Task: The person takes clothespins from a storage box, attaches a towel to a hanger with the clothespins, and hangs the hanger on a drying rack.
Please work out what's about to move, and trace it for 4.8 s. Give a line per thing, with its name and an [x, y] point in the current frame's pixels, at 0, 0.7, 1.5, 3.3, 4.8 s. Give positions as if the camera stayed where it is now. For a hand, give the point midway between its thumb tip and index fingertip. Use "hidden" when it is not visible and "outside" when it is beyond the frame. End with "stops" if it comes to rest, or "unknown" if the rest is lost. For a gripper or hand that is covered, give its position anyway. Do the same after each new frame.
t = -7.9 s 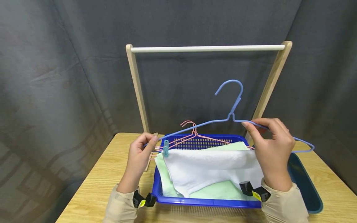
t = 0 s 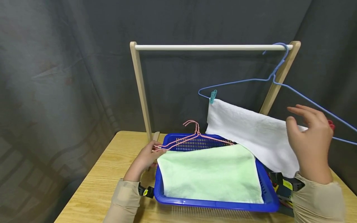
right hand: [298, 113] [277, 142] [275, 148] unknown

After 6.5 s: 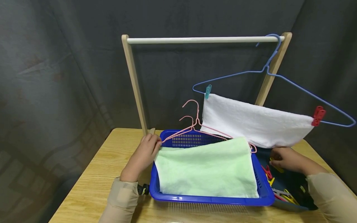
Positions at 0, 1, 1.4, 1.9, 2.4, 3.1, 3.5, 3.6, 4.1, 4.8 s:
pink wire hanger: [197, 124] [202, 118] [203, 117] [203, 111] [204, 110] [201, 112] [202, 112] [203, 113] [204, 115] [206, 117]
light green towel: [206, 168] [206, 169] [206, 169] [206, 165] [204, 163] [201, 163] stops
yellow clothespin: [277, 166] [274, 150] [274, 145] [277, 139] [280, 134] [276, 132] [273, 132] [272, 133] [267, 134] [263, 136]
left hand: [162, 144] [163, 142] [162, 142] [155, 140] [153, 140] stops
right hand: [275, 163] [276, 150] [278, 145] [283, 138] [291, 133] [289, 131] [286, 131] [285, 131] [280, 133] [276, 134]

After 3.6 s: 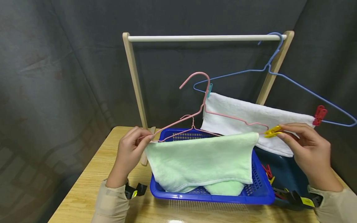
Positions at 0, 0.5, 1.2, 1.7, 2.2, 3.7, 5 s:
pink wire hanger: [204, 111] [205, 114] [207, 116] [207, 117] [207, 118] [205, 115] [206, 114]
yellow clothespin: [273, 132] [268, 133] [264, 135] [262, 136] stops
right hand: [286, 130] [281, 132] [277, 133] [275, 135] [271, 137] [266, 135] [270, 136]

